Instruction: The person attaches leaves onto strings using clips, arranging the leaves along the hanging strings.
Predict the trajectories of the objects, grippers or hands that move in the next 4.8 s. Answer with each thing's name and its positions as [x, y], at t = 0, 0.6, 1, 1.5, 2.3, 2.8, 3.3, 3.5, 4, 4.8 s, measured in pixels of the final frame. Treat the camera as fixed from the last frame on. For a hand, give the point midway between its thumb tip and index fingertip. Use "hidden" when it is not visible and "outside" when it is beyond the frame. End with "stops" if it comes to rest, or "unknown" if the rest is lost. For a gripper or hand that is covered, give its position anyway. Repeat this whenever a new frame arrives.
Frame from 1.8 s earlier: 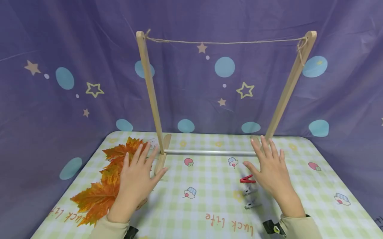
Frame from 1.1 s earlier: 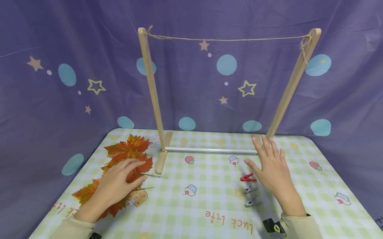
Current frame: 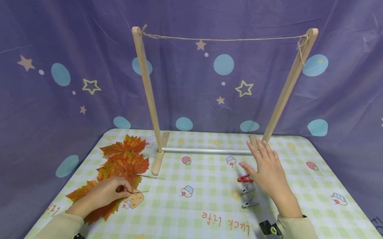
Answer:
orange maple leaf: [96, 199] [96, 201] [96, 203] [96, 203] [97, 205] [98, 208] [101, 209] [104, 206] [111, 200] [123, 189]
gray clothespin: [248, 204] [248, 204] [248, 204] [248, 204] [248, 204] [249, 205] [249, 201] [249, 195] [245, 180] [239, 159]
left hand: [127, 195] [125, 191] [124, 190] [125, 191] [126, 191] [128, 191] [130, 189] [130, 186] [135, 176] [148, 160]
right hand: [239, 151] [238, 156] [240, 165] [247, 178] [247, 200] [246, 203] [247, 200] [247, 195] [245, 179] [241, 158]

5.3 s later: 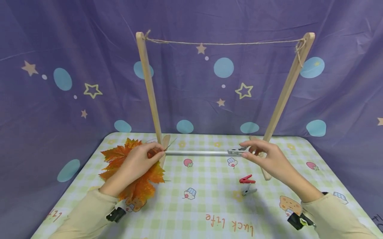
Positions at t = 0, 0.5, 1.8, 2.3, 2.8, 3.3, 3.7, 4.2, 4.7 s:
orange maple leaf: [139, 182] [153, 171] [177, 139] [180, 131] stops
gray clothespin: [236, 152] [233, 144] [226, 130] [218, 114] [209, 101] [201, 91] [197, 81] [189, 63] [190, 46]
left hand: [161, 153] [165, 144] [179, 113] [179, 104] stops
right hand: [237, 150] [234, 144] [227, 129] [219, 113] [210, 100] [201, 90] [196, 81] [190, 63] [189, 46]

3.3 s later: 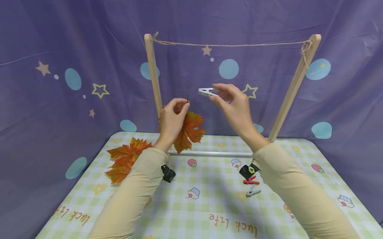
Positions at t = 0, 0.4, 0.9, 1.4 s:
gray clothespin: [206, 92] [203, 81] [196, 65] [197, 48]
right hand: [207, 91] [203, 81] [196, 64] [196, 47]

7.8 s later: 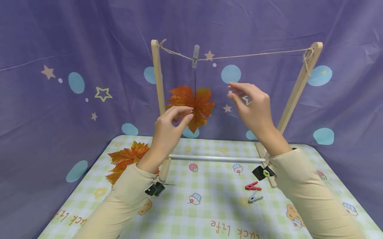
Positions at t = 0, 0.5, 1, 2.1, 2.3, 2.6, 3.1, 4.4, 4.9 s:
orange maple leaf: [120, 173] [120, 173] [120, 173] [120, 173] [120, 173] [120, 173] [132, 179] [134, 180] [136, 185]
left hand: [189, 113] [177, 134] [166, 160] [157, 184] [155, 183] [153, 182] [152, 184] [152, 184] [153, 176]
right hand: [225, 89] [243, 109] [252, 137] [256, 178] [255, 181] [255, 183] [251, 192] stops

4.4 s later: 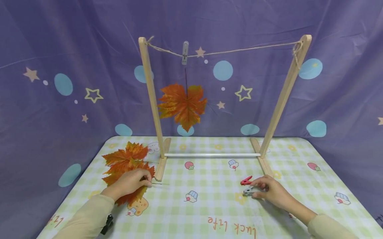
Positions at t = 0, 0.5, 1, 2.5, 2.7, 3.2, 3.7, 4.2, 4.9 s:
orange maple leaf: [126, 182] [128, 188] [133, 185] [166, 175] [172, 173] [181, 162] [192, 152] [199, 142] [205, 128]
gray clothespin: [250, 192] [251, 189] [250, 183] [244, 153] [244, 148] [243, 139] [238, 132] [235, 128] [235, 122]
left hand: [147, 184] [148, 176] [149, 168] [175, 151] [181, 150] [189, 139] [200, 130] [202, 119] [205, 103]
right hand: [247, 191] [248, 188] [247, 181] [243, 153] [245, 148] [243, 140] [238, 133] [235, 129] [235, 123]

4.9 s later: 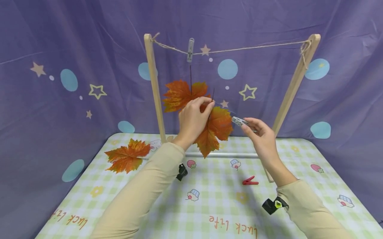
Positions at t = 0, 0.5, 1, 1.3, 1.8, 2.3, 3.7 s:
orange maple leaf: [211, 127] [212, 120] [211, 118] [212, 117] [214, 115] [215, 115] [212, 114]
gray clothespin: [239, 121] [243, 115] [239, 102] [233, 92] [228, 79] [227, 67] [221, 59]
left hand: [210, 102] [211, 93] [210, 91] [210, 90] [212, 89] [213, 89] [210, 88]
right hand: [239, 122] [243, 114] [237, 101] [232, 92] [227, 79] [228, 65] [219, 53]

